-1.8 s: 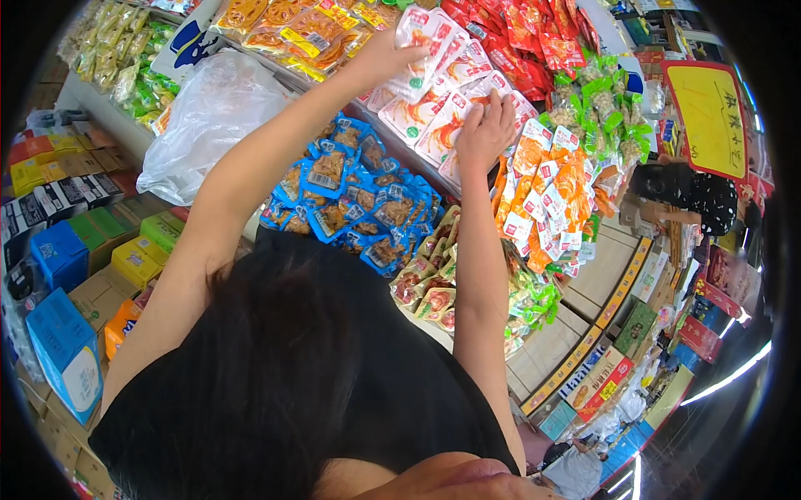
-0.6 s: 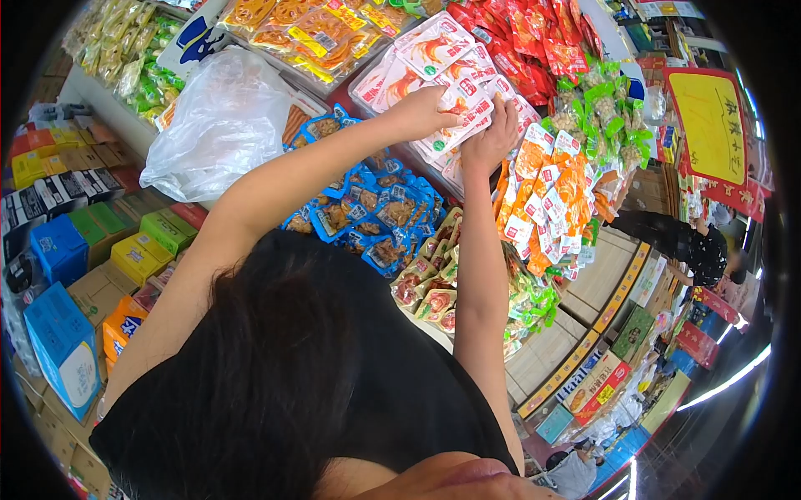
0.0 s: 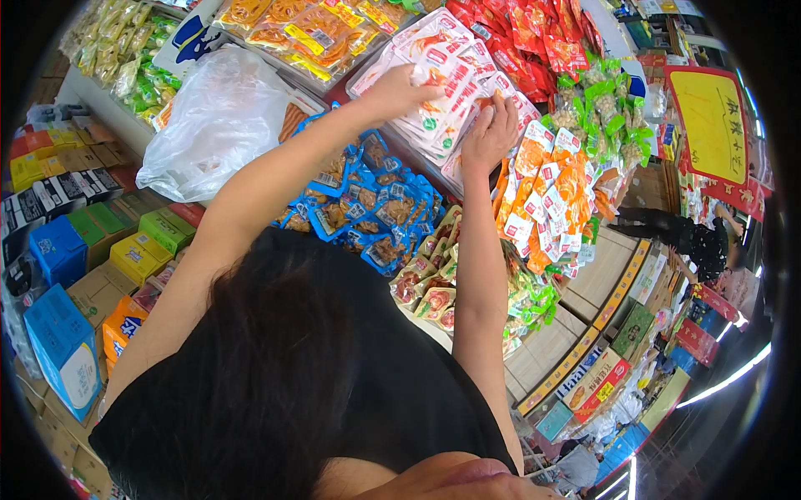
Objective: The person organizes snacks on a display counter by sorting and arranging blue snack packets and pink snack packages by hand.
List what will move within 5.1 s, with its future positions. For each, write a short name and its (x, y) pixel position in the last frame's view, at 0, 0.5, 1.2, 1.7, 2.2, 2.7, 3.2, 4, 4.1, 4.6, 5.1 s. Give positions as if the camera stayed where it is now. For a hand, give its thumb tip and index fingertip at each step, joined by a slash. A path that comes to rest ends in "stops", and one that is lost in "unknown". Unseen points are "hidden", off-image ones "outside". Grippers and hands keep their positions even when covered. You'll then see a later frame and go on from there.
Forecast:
bunch of pink snack packets: (437, 91) (418, 85) stops
pink snack packet: hidden hidden hidden (470, 160) (470, 160) (466, 159) (467, 157) (469, 144) (465, 140) stops
left hand: (440, 93)/(433, 82) (422, 85)/(420, 78) stops
right hand: (487, 109)/(497, 96) (488, 110)/(497, 95) (493, 110)/(496, 97) (499, 112)/(504, 99) (479, 138)/(492, 123) (481, 135)/(490, 129) (485, 136)/(493, 129) (487, 129)/(492, 122) (483, 130)/(483, 121) (477, 132)/(473, 125) (478, 131)/(475, 124)

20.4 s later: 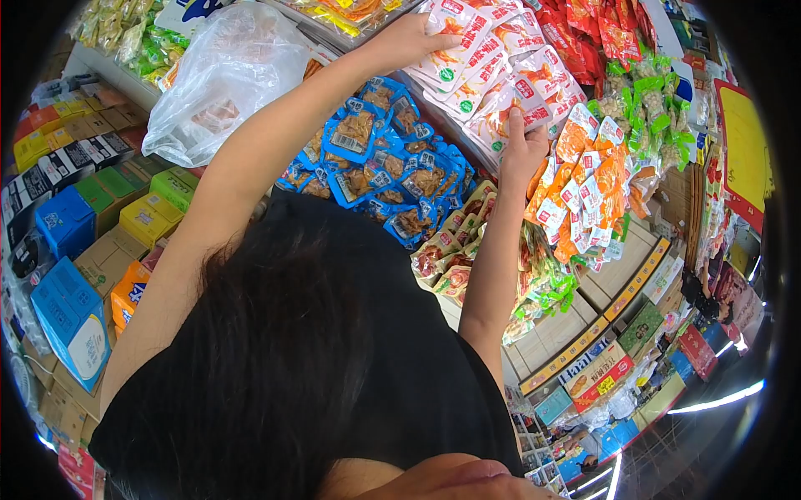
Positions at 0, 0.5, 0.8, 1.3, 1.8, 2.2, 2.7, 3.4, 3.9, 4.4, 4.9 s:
bunch of pink snack packets: (458, 45) (458, 45) (458, 50) (452, 48) (452, 36) (432, 35) (428, 42) (458, 79) (457, 74) (449, 71) (465, 90)
pink snack packet: (509, 114) (508, 114) (505, 115) (501, 110) (501, 108) (503, 108) (515, 131) (529, 152) (533, 141) hidden hidden
pink snack packet: hidden hidden hidden hidden hidden (479, 80) (477, 86) (500, 128) (506, 125) (517, 125) (529, 140)
left hand: (463, 43)/(459, 41) (462, 44)/(456, 42) (463, 46)/(457, 42) (458, 39)/(456, 34) (456, 31)/(455, 22) (442, 29)/(442, 9) (433, 33)/(433, 15) (470, 78)/(471, 62) (467, 73)/(470, 59) (456, 65)/(460, 52) (476, 87)/(479, 72)
right hand: (515, 110)/(516, 105) (515, 110)/(514, 105) (515, 111)/(511, 110) (515, 112)/(517, 113) (515, 111)/(519, 111) (519, 109)/(523, 104) (544, 123)/(553, 121) (525, 148)/(544, 139) (520, 131)/(513, 126) (518, 135)/(536, 128) (510, 133)/(520, 125)

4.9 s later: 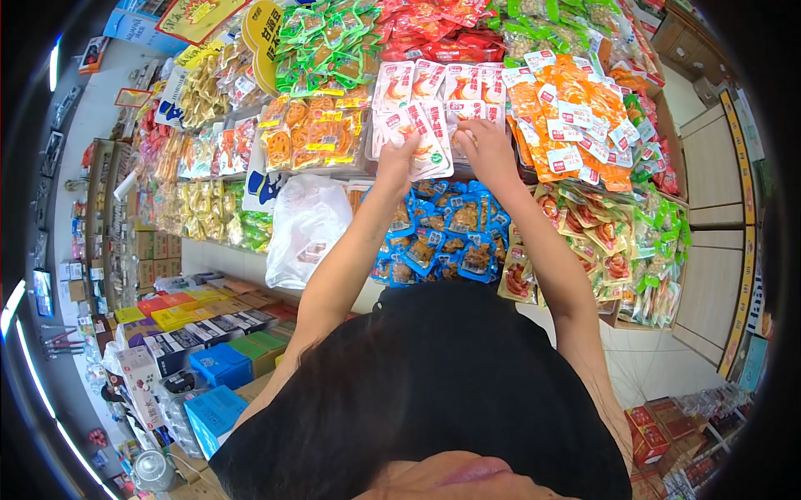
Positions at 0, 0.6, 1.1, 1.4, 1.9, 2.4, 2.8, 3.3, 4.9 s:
pink snack packet: (466, 129) (483, 127) stops
left hand: (417, 134)/(417, 125) (406, 138)/(408, 130) (408, 140)/(408, 134) (415, 139)/(415, 129) (421, 129)/(416, 119) (434, 139)/(413, 108) (437, 143)/(421, 114) (437, 143)/(421, 114) unknown
right hand: (458, 137)/(462, 127) (465, 125)/(469, 127) (468, 127)/(476, 123) (462, 136)/(460, 125) (474, 141)/(471, 134) stops

